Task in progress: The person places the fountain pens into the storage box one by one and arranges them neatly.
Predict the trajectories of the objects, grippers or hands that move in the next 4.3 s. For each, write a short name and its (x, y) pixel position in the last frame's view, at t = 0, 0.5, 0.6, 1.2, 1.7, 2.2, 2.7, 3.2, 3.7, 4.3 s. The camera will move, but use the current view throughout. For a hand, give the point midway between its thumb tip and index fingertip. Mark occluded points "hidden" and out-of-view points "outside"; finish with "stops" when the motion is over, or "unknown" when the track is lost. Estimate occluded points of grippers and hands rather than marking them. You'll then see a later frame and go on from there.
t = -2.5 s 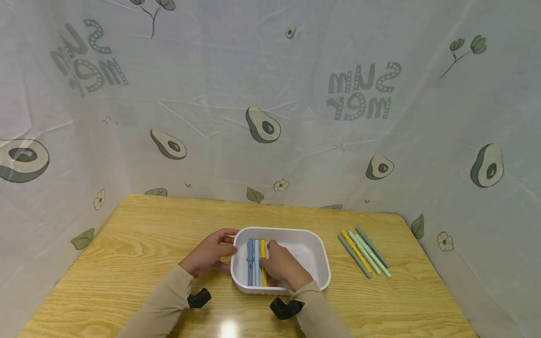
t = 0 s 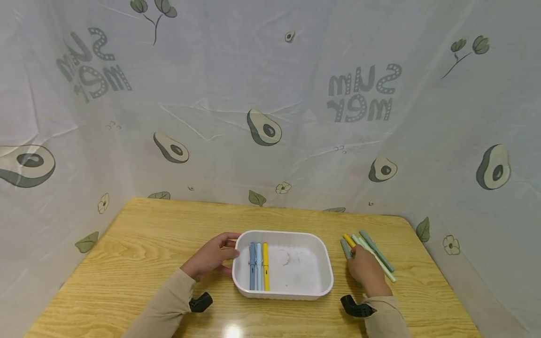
gray-green fountain pen: (351, 262) (346, 263) (343, 263) (342, 263) (337, 263) (336, 267) (337, 254) (338, 240) (339, 238) (340, 234)
right hand: (355, 254) (349, 257) (349, 256) (347, 258) (340, 258) (336, 261) (340, 250) (342, 237) (343, 236) (344, 226)

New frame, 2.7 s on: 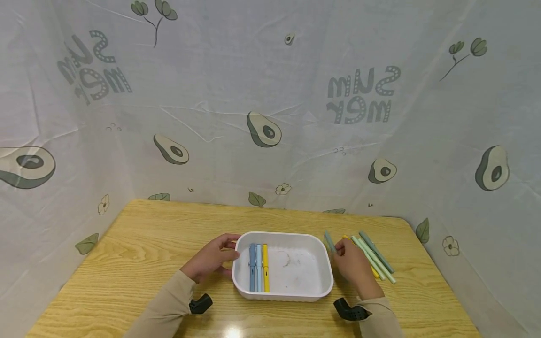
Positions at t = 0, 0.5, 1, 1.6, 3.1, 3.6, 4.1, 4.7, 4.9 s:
gray-green fountain pen: (336, 255) (338, 241) (339, 239) (339, 236) (333, 242) (322, 249) (312, 255) (296, 262) (291, 265)
right hand: (340, 251) (341, 238) (343, 237) (344, 227) (339, 227) (328, 232) (316, 238) (298, 246) (293, 250)

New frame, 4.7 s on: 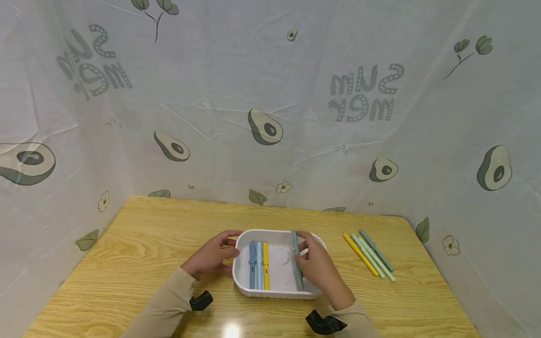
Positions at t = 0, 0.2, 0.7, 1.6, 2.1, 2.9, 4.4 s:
gray-green fountain pen: (297, 260) (292, 263) (282, 265) (277, 266) stops
yellow fountain pen: (361, 254) (361, 254) (361, 254) (361, 254) (361, 254) (361, 254) (349, 257)
right hand: (299, 244) (294, 248) (284, 253) (281, 260) (276, 261) (337, 233) (352, 251)

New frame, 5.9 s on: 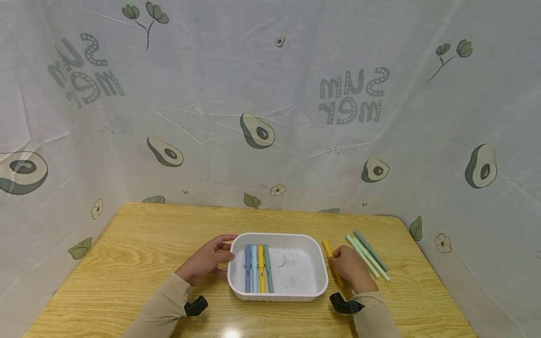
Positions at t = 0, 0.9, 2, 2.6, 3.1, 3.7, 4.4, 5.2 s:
yellow fountain pen: (333, 263) (333, 256) (333, 229) (329, 230) (319, 241) (309, 250) (290, 258) (278, 268)
right hand: (338, 259) (338, 253) (341, 217) (339, 216) (326, 224) (314, 232) (293, 240) (281, 256)

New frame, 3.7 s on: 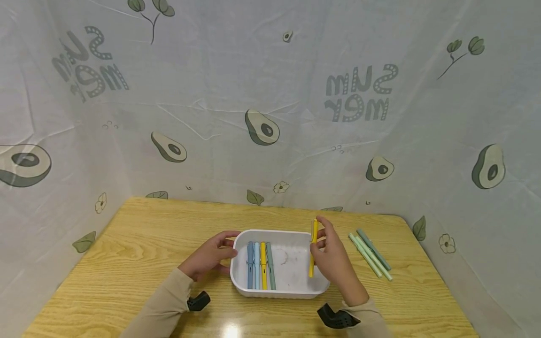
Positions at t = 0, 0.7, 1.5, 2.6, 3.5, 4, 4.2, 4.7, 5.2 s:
yellow fountain pen: (313, 249) (294, 256) (281, 266) stops
right hand: (318, 230) (296, 238) (283, 253) (280, 257) (304, 243) (340, 234) (348, 238) (357, 247) (360, 246)

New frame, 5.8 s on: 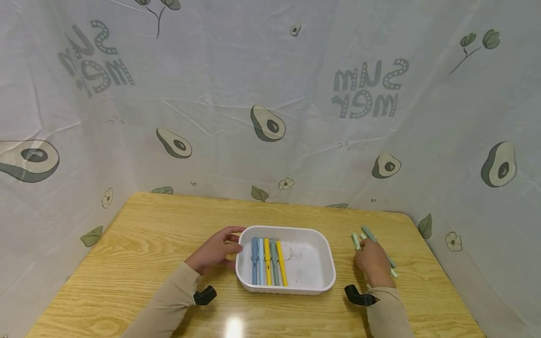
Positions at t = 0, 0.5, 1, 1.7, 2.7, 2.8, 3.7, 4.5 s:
pale green fountain pen: (361, 255) (358, 256) (354, 257) (347, 256) (340, 240) (340, 238) (340, 229) (332, 226)
right hand: (366, 246) (361, 247) (357, 248) (350, 250) (343, 236) (343, 234) (347, 214) (338, 214)

